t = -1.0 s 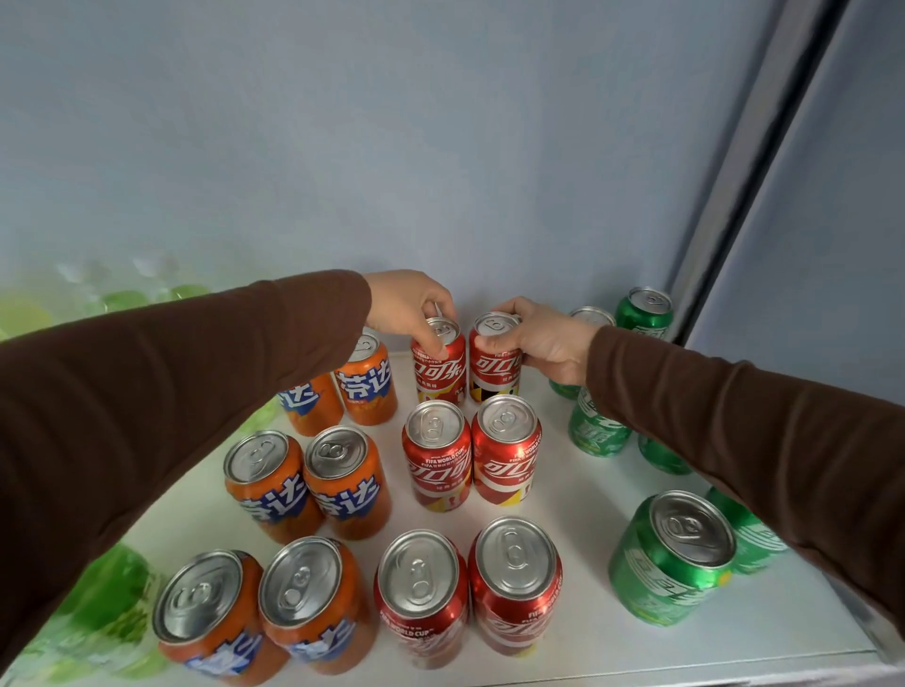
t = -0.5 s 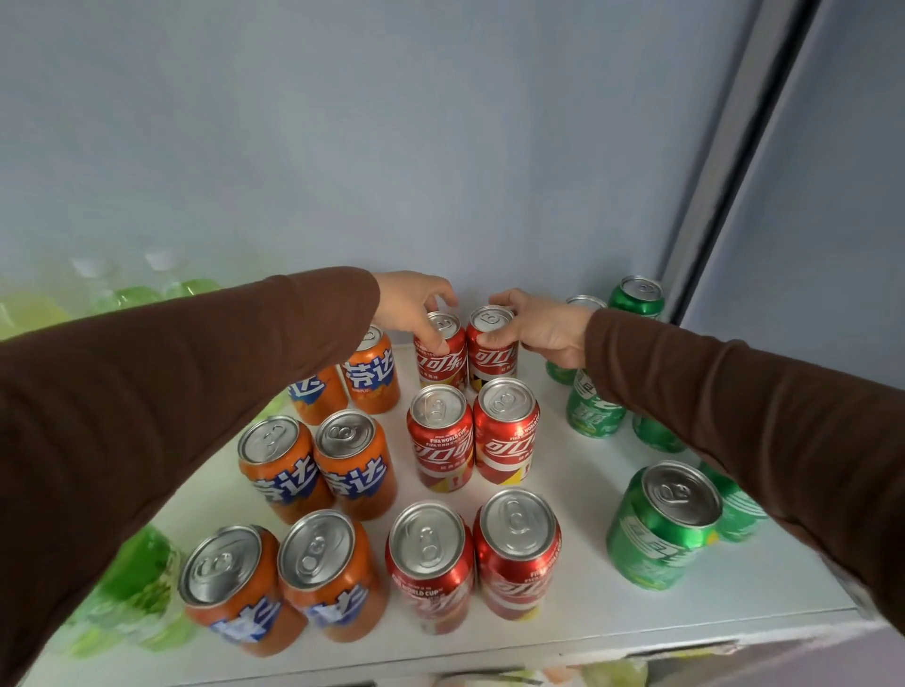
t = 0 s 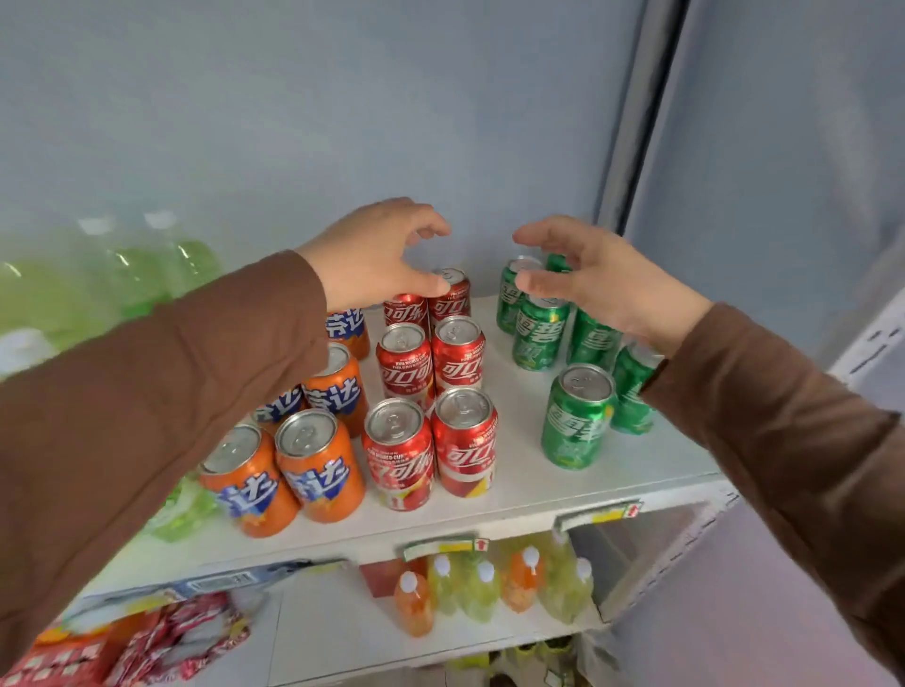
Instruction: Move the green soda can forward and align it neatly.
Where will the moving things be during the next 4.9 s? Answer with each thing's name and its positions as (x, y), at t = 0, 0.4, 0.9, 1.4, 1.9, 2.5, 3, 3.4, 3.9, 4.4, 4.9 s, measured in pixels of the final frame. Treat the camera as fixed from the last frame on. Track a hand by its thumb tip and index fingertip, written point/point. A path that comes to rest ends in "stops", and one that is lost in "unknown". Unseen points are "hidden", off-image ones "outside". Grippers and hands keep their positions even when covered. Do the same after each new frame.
green Sprite can: (577, 418) (577, 418) (577, 418) (577, 418) (577, 418) (580, 418) (566, 419) (562, 421) (556, 431) stops
green Sprite can: (635, 390) (635, 390) (635, 390) (635, 390) (635, 390) (646, 386) (653, 392) (641, 406) (619, 422) stops
left hand: (446, 285)/(449, 232) (570, 429)/(568, 354) (584, 538)/(562, 480) (589, 521)/(559, 487) (599, 515)/(575, 483) (616, 426)/(594, 371) (609, 380)/(582, 386) (608, 400)/(567, 384) (602, 441)/(562, 394) (570, 317)/(565, 275) (563, 323)/(558, 301)
right hand: (515, 281)/(511, 243) (625, 413)/(618, 357) (643, 532)/(640, 471) (629, 520)/(634, 474) (663, 488)/(666, 444) (631, 408)/(644, 364) (644, 381)/(628, 361) (637, 421)/(629, 382) (613, 449)/(614, 397) (611, 348)/(641, 313) (579, 353)/(599, 318)

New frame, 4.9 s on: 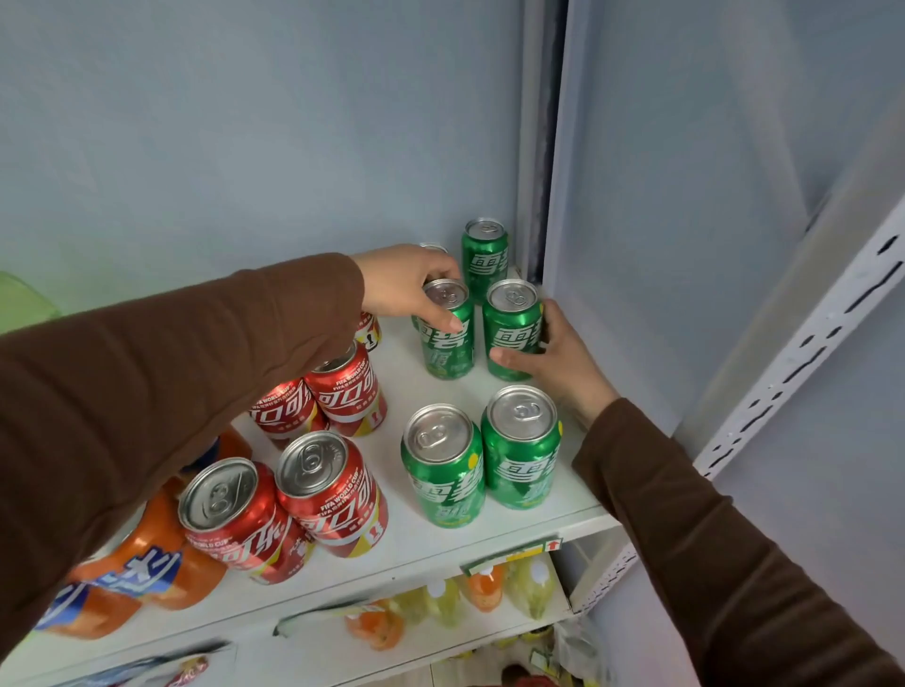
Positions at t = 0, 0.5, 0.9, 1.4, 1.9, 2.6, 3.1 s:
green Sprite can: (447, 331) (423, 329) (424, 348) (427, 362) stops
green Sprite can: (512, 329) (504, 319) (494, 331) (486, 348) stops
green Sprite can: (428, 252) (428, 252) (428, 252) (428, 252) (428, 252) (428, 283) (410, 255)
left hand: (462, 325)/(461, 296) (445, 275)/(441, 301) (448, 312)/(429, 305) (447, 363)/(428, 325) (425, 270)/(423, 223) (440, 280)/(437, 256) (420, 197)/(417, 221)
right hand: (489, 357)/(514, 310) (491, 302)/(482, 308) (479, 344)/(487, 312) (475, 375)/(482, 329) (502, 268)/(530, 243) (465, 270)/(487, 234) (470, 213)/(465, 222)

